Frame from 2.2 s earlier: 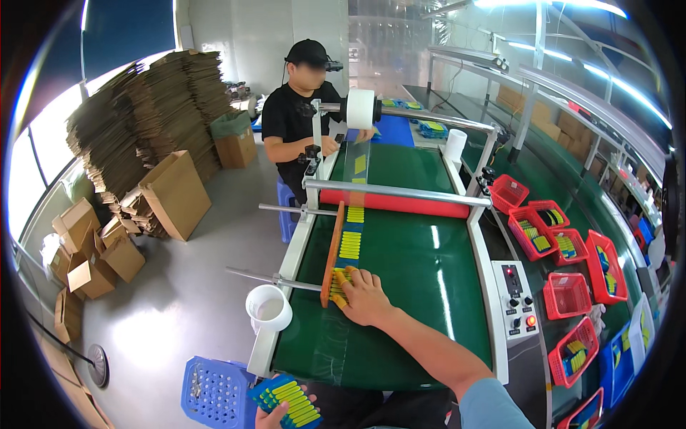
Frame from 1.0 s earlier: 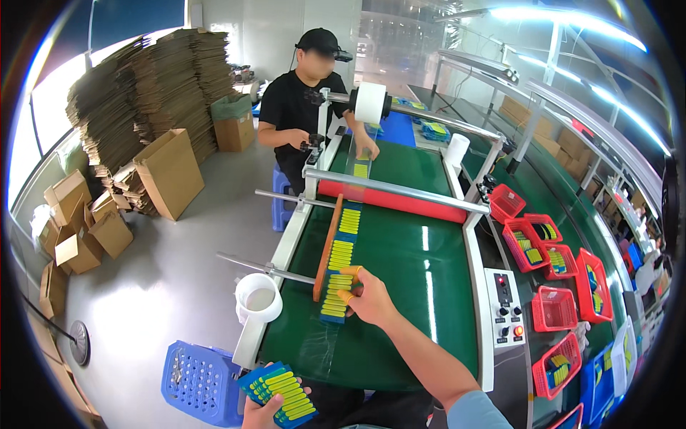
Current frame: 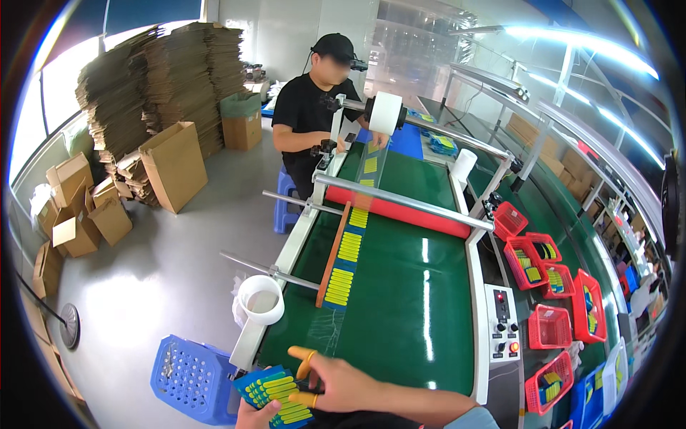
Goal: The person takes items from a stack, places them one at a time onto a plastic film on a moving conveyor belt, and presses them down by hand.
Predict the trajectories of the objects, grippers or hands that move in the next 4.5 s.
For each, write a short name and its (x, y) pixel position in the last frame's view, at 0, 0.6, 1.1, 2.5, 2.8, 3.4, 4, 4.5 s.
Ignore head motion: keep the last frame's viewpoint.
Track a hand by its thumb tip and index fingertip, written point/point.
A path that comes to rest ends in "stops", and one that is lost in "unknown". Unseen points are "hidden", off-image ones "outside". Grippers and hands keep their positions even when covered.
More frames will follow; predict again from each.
blue card with yellow strips: hidden (334, 332) (334, 314) (337, 279) stops
blue card with yellow strips: hidden hidden hidden (327, 348) (325, 341) (342, 330) (338, 301) (378, 241)
left hand: (279, 401)/(277, 381) (284, 405)/(288, 385) (285, 403)/(289, 386) (276, 400)/(278, 385) (281, 403)/(283, 387) (280, 406)/(281, 390) (284, 405)/(287, 390) (284, 403)/(281, 388)
right hand: (298, 391)/(296, 349) (341, 330)/(338, 308) (339, 329)/(345, 307) (332, 337)/(340, 312) (337, 345)/(341, 325) (330, 347)/(343, 323) (318, 313)/(339, 289) (323, 348)/(329, 317)

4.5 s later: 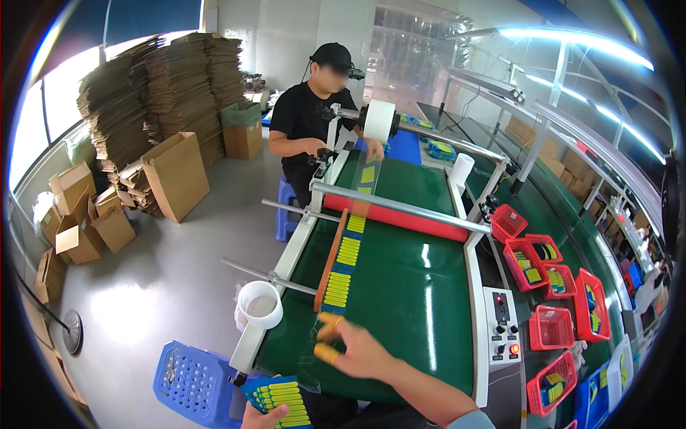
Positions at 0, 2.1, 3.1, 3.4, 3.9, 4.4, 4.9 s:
blue card with yellow strips: hidden (341, 295) (351, 282) (345, 264) stops
blue card with yellow strips: hidden hidden hidden hidden (343, 309) (337, 294) (336, 287)
right hand: (323, 351)/(328, 321) (350, 292)/(353, 284) (338, 312)/(340, 293) (306, 388)/(302, 363) (351, 305)/(351, 288) (347, 302)/(348, 292) (345, 304)/(348, 287)

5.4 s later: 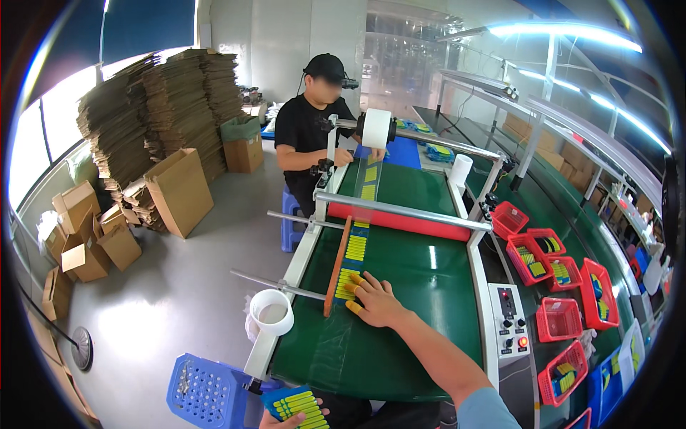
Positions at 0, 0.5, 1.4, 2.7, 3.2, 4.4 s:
blue card with yellow strips: (347, 284) (352, 236) stops
blue card with yellow strips: hidden hidden (351, 306) (346, 274) stops
blue card with yellow strips: hidden hidden hidden (338, 332) (335, 312) (342, 278)
left hand: (305, 415)/(309, 395) (299, 409)/(301, 392) (298, 409)/(300, 395) (297, 403)/(305, 391) (298, 406)/(312, 395) (293, 412)/(294, 393)
right hand: (352, 305)/(354, 288) (317, 375)/(313, 347) (351, 322)/(355, 309) (352, 328)/(357, 307) (345, 335)/(349, 312) (357, 344)/(359, 324)

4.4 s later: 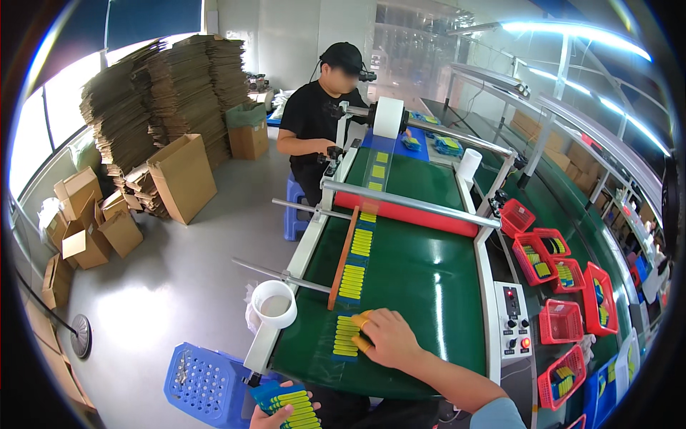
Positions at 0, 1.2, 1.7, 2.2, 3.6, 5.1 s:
stack of blue cards with yellow strips: (288, 406) (308, 409) (327, 401) (306, 378) (311, 379) (296, 388)
blue card with yellow strips: (347, 337) (344, 305) (387, 213) stops
blue card with yellow strips: hidden hidden hidden (364, 315) (383, 226) (383, 226)
left hand: (292, 407)/(294, 387) (314, 408)/(316, 386) (331, 401)/(331, 377) (311, 382)/(315, 355) (318, 385)/(322, 362) (304, 393)/(312, 372)
right hand: (360, 337)/(363, 317) (347, 334)/(349, 311) (347, 396)/(351, 367) (358, 342)/(359, 328) (337, 358)/(340, 332) (339, 347)/(346, 327)

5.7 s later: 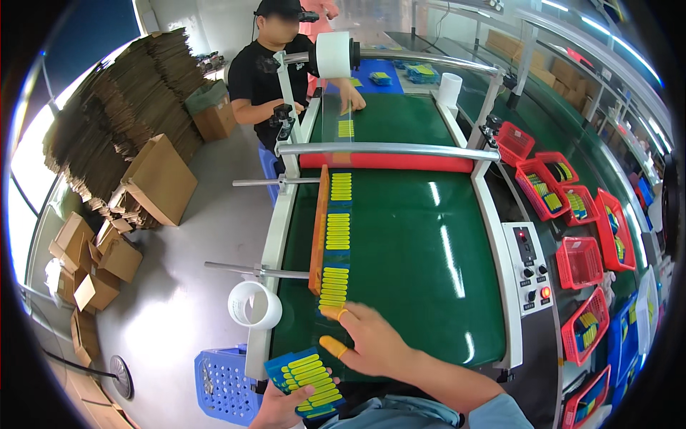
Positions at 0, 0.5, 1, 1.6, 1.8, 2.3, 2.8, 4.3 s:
stack of blue cards with yellow strips: (305, 383) (272, 374) (330, 400) (355, 421) (346, 415) (327, 388) (299, 384) (313, 393)
blue card with yellow strips: hidden (333, 356) (337, 336) (331, 313) (332, 307) (345, 181) stops
blue card with yellow strips: hidden hidden hidden hidden hidden hidden (341, 346) (332, 304)
left hand: (312, 387)/(317, 364) (272, 363)/(281, 352) (336, 406)/(351, 386) outside/(384, 418) outside/(375, 411) (332, 392)/(333, 376) (304, 380)/(305, 365) (311, 388)/(332, 378)
right hand: (327, 343)/(330, 313) (342, 355)/(334, 342) (342, 355)/(347, 338) (327, 339)/(341, 309) (329, 337)/(341, 303) (338, 380)/(340, 347) (346, 345)/(346, 326) (327, 324)/(342, 291)

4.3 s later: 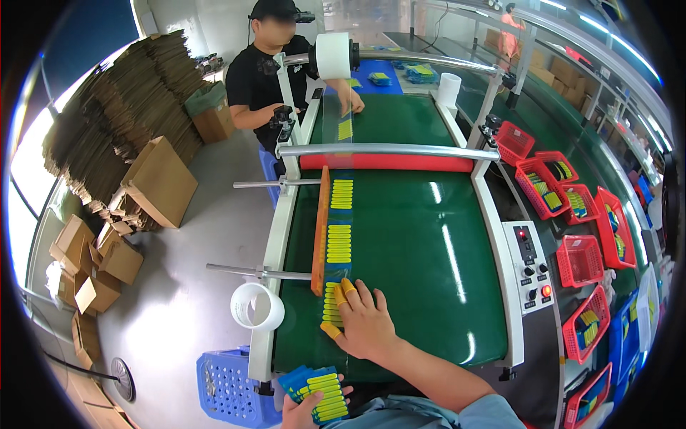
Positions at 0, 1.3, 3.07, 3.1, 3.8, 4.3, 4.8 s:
stack of blue cards with yellow strips: (316, 394) (308, 396) (368, 388) (369, 387) (364, 374) (319, 382) (320, 377)
blue card with yellow strips: (336, 305) (341, 215) stops
blue card with yellow strips: hidden hidden hidden hidden hidden (353, 322) (342, 300)
left hand: (315, 389)/(335, 378) (313, 395)/(306, 379) (368, 377)/(364, 363) (368, 376)/(364, 363) (358, 378)/(357, 356) (318, 379)/(327, 362) (325, 380)/(337, 361)
right hand: (330, 325)/(344, 291) (327, 383)/(318, 367) (388, 389)/(383, 350) (388, 387)/(384, 348) (393, 363)/(394, 325) (356, 318)/(353, 296) (352, 303)/(352, 289)

